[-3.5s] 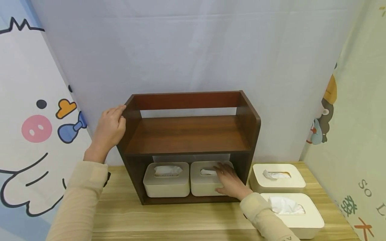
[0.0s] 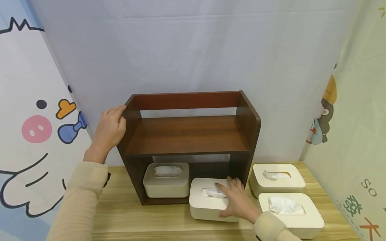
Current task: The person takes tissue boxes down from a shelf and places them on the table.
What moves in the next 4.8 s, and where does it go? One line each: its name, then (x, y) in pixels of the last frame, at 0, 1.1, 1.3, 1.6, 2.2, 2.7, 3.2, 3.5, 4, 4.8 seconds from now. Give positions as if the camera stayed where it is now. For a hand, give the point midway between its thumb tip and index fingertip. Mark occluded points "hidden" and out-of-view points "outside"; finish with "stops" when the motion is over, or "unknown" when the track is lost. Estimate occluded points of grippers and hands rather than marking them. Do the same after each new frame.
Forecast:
cream tissue box: (215, 198) (225, 219) (225, 220) (225, 221) (227, 218) stops
right hand: (213, 194) (223, 216) (224, 216) (224, 217) (213, 205) (194, 192) (183, 182) (179, 177) (175, 176) (177, 181)

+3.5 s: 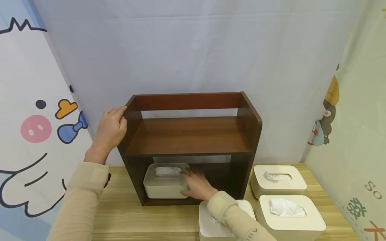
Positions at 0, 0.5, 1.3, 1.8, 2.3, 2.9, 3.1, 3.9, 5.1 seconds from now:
cream tissue box: (167, 180) (166, 180) (167, 182) (168, 184) (168, 185) (168, 187) (167, 188) (160, 203) (159, 221)
right hand: (179, 178) (175, 177) (177, 182) (177, 178) (178, 179) (177, 181) (176, 182) (172, 195) (172, 216)

